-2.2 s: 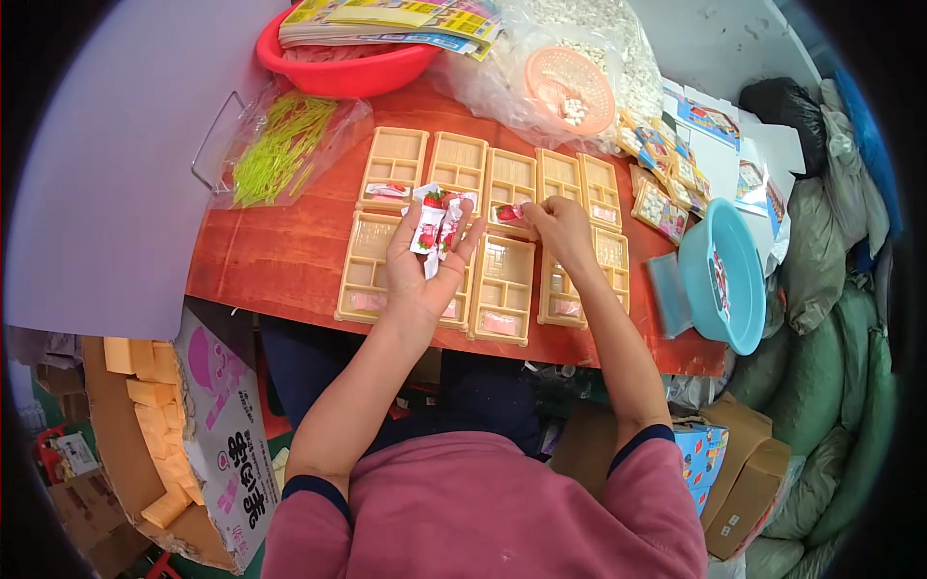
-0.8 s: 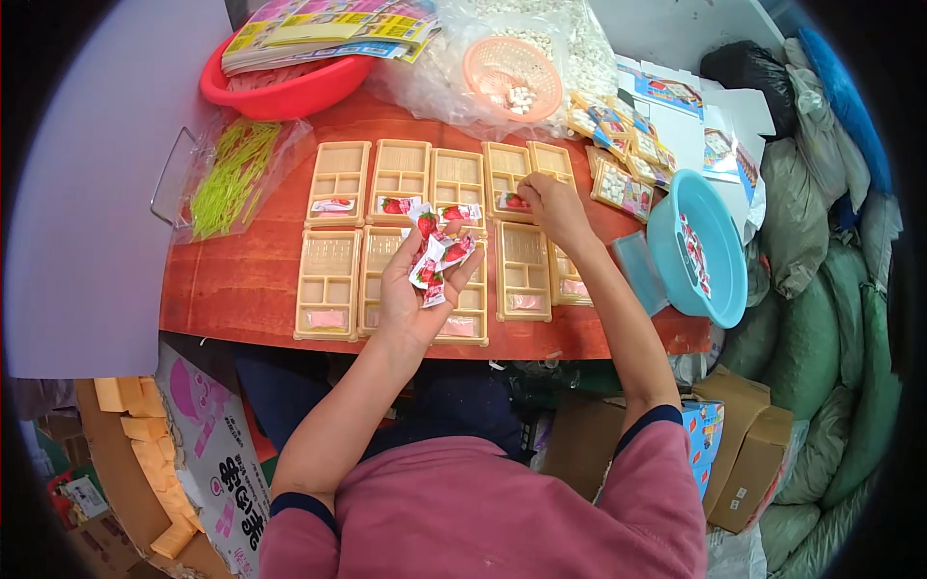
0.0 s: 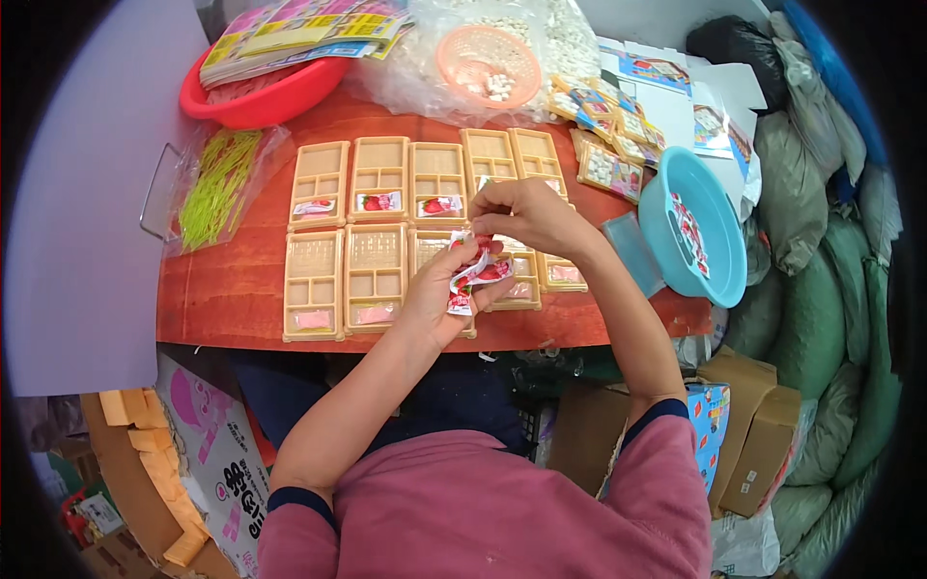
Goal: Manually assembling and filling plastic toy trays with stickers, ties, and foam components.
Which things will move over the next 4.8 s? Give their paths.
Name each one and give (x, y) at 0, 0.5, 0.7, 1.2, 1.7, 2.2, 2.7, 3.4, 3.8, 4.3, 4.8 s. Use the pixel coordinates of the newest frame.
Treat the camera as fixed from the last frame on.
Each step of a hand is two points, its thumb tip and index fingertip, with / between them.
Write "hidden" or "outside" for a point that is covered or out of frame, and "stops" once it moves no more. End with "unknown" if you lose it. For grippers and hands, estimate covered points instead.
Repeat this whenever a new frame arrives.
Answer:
strawberry sachet: (471, 243) (548, 186) stops
strawberry sachet: hidden (497, 257) (497, 257) (514, 266) (563, 276) hidden hidden (568, 279) stops
strawberry sachet: hidden hidden hidden hidden (483, 283) (499, 298) (524, 274) (510, 295) stops
strawberry sachet: hidden (460, 297) (462, 298) (482, 300) (470, 314) (489, 325) (469, 326) (440, 341) (449, 350) (439, 308) (445, 312)
strawberry sachet: hidden hidden hidden (474, 243) (467, 258) (483, 270) (464, 289) (429, 303) (431, 305) (371, 337) (361, 348)
left hand: (466, 241)/(481, 237) (462, 235)/(483, 227) (464, 236)/(481, 226) (486, 243)/(496, 228) (477, 257)/(491, 246) (487, 263)/(506, 254) (456, 258)/(490, 251) (421, 278)/(453, 266) (416, 283)/(459, 271) (397, 332)/(404, 314) (342, 331)/(378, 308)
right hand: (483, 217)/(480, 211) (563, 180)/(561, 182) (557, 178)/(562, 179) (530, 248)/(527, 245) (579, 267)/(580, 267) (512, 297)/(517, 269) (524, 288)/(530, 270) (528, 306)/(526, 297) (457, 329)/(455, 316) (459, 299)/(457, 296) (455, 316)/(471, 310)

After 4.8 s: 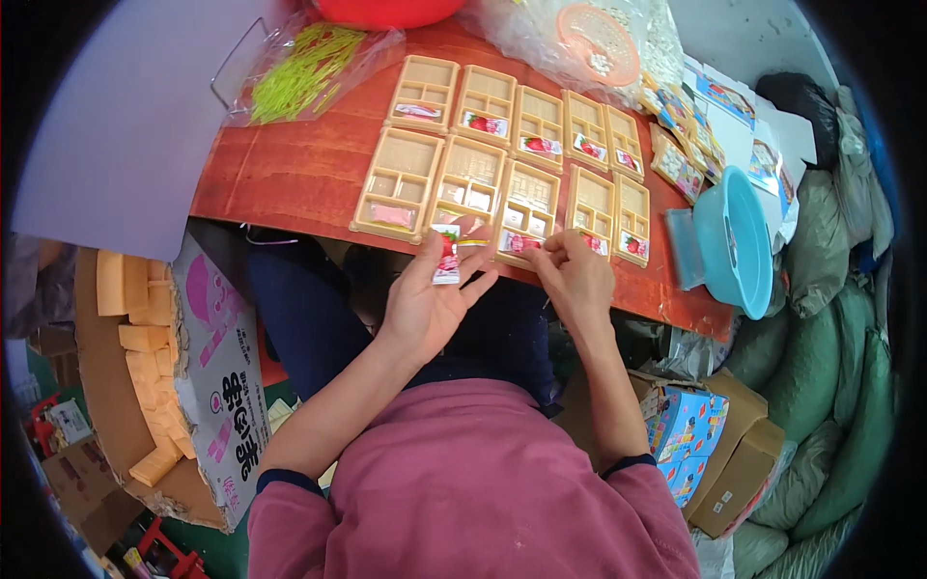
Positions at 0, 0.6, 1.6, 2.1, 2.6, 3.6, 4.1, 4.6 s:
strawberry sachet: (446, 253) (474, 216) (464, 222) stops
strawberry sachet: hidden hidden hidden (687, 172) (385, 214) (378, 216) stops
pink plastic sieve basket: (597, 45) (597, 45) (597, 45) (597, 45) (597, 45) (601, 43) (620, 39) (622, 12)
large clear bag of white foam pieces: (579, 43) (579, 43) (579, 43) (579, 43) (579, 43) (579, 43) (579, 43) (581, 2)
left hand: (426, 233)/(465, 221) (421, 279)/(429, 256) (373, 312)/(362, 295) (399, 323)/(393, 286) (388, 326)/(387, 307) (459, 237)/(492, 188) (554, 27)/(544, 10) (555, 17)/(542, 22)
right hand: (534, 249)/(548, 248) (488, 215)/(487, 205) (705, 229)/(711, 238) (692, 175)/(683, 172) (408, 209)/(410, 204) (607, 65)/(621, 65) (656, 60)/(643, 63) (608, 32)/(620, 30)

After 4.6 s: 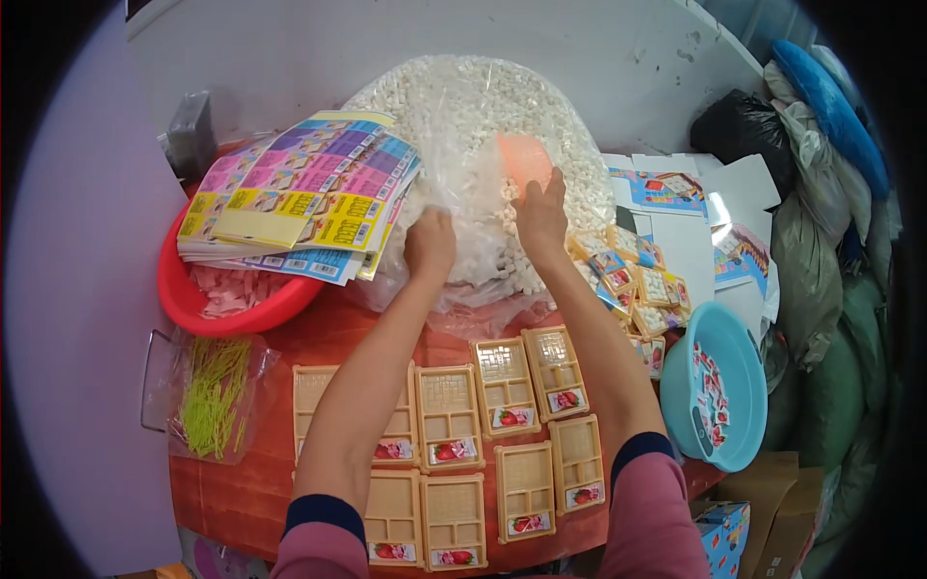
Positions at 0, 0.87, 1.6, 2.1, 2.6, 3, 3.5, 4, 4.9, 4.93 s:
pink plastic sieve basket: (524, 164) (459, 193) (473, 202) (559, 214) (465, 529) outside outside outside outside outside
large clear bag of white foam pieces: (475, 174) (490, 175) (484, 176) (489, 176) (475, 192) stops
left hand: (450, 214)/(439, 223) (462, 96)/(459, 121) (442, 115)/(442, 95) (441, 241)/(421, 192) (416, 559)/(428, 501) outside/(355, 571) outside outside outside outside
right hand: (516, 200)/(529, 190) (431, 205)/(432, 205) (492, 214)/(484, 217) (587, 242)/(581, 245) (567, 511)/(560, 491) outside outside outside (317, 492)/(301, 482) (318, 491)/(300, 482)

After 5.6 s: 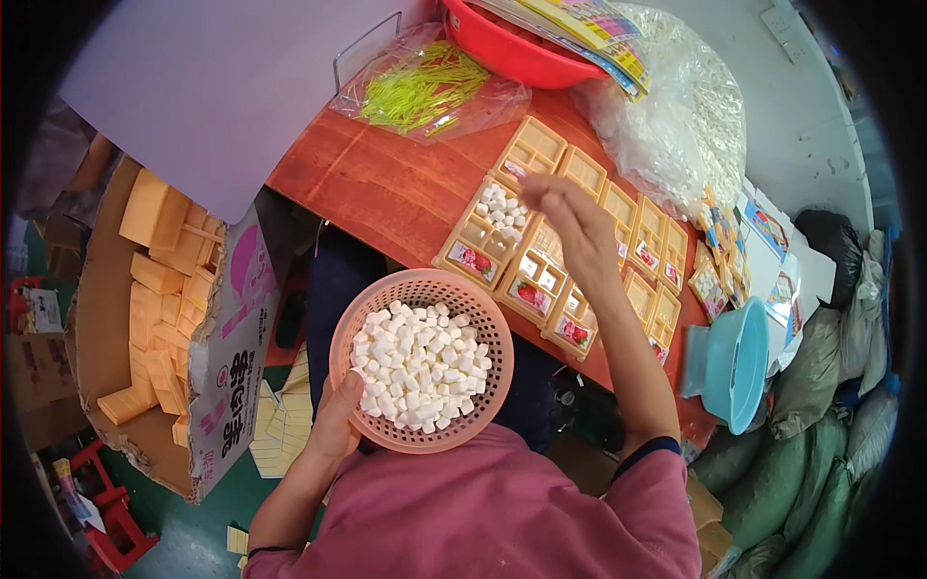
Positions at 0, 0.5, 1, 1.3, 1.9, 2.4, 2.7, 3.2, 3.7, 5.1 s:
pink plastic sieve basket: (422, 360) (429, 364) (436, 368) (466, 369) (482, 375) (470, 366) (466, 368) (467, 371) hidden (499, 368)
right hand: (542, 201)/(524, 191) (516, 228)/(513, 219) (520, 241)/(520, 228) (448, 380)/(437, 335) (459, 383)/(445, 354) (540, 238)/(543, 221) (535, 242)/(542, 218) (573, 219)/(563, 214) (570, 238)/(569, 228) (506, 380)/(486, 360)

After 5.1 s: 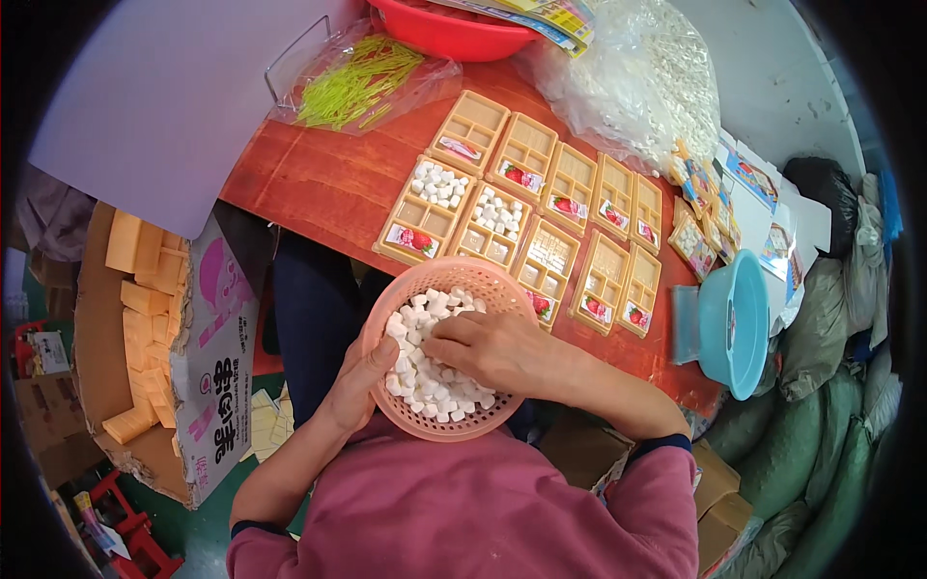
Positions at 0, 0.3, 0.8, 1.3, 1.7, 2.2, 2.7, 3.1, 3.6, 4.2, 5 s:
pink plastic sieve basket: (449, 349) (442, 341) (430, 345) (430, 347) (456, 354) (462, 364) (448, 368) (449, 353) (444, 350) (454, 348) (469, 346)
left hand: (382, 335)/(405, 312) (375, 329)/(399, 307) (365, 339)/(387, 316) (364, 342)/(383, 317) (392, 343)/(410, 312) (417, 344)/(434, 317) (401, 341)/(417, 305) (388, 342)/(410, 321) (370, 341)/(395, 323) unknown
right hand: (458, 360)/(433, 341) (487, 294)/(470, 277) (515, 214)/(502, 192) (531, 215)/(524, 199) (436, 393)/(409, 322) (437, 402)/(421, 371) (432, 371)/(414, 358) (411, 368)/(402, 349) (526, 242)/(529, 230) (545, 234)/(546, 222) (515, 317)/(508, 279)

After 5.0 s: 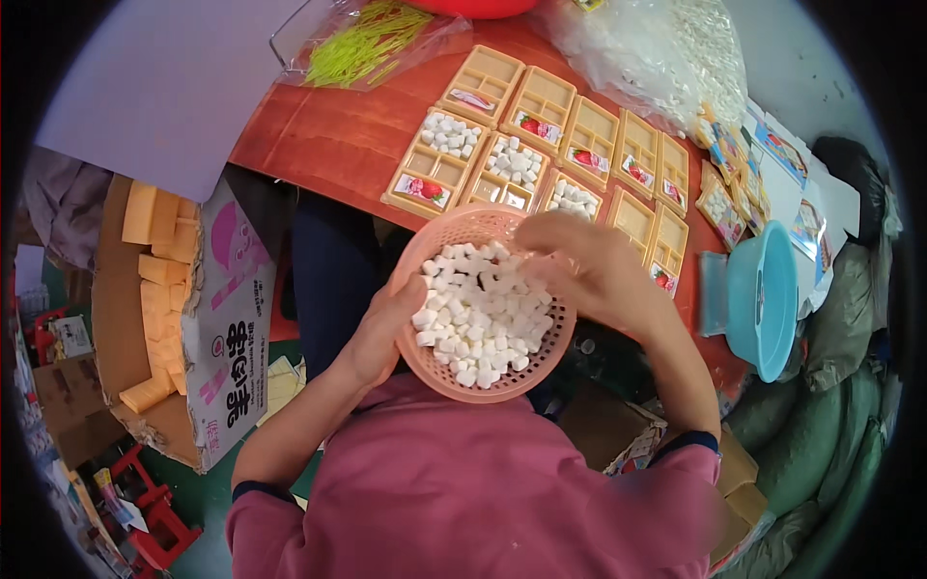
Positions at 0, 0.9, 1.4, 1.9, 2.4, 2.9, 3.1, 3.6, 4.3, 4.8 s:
pink plastic sieve basket: (482, 303) (508, 321) (513, 308) (521, 299) (514, 302) (517, 314) (517, 318) (520, 319) (525, 320) (548, 304)
handful of white foam pieces: hidden hidden hidden (544, 289) (634, 215) (625, 206) (622, 203) (633, 206) stops
left hand: (413, 277)/(440, 261) (433, 282)/(467, 275) (441, 270)/(471, 257) (451, 265)/(481, 255) (441, 276)/(468, 261) (444, 286)/(469, 273) (449, 293)/(469, 279) unknown
right hand: (531, 271)/(523, 230) (471, 361)/(461, 321) (493, 351)/(480, 312) (528, 290)/(513, 283) (621, 206)/(622, 200) (627, 200)/(624, 193) (629, 197)/(623, 190) (644, 247)/(640, 238) (642, 234)/(645, 230) (609, 269)/(607, 248)

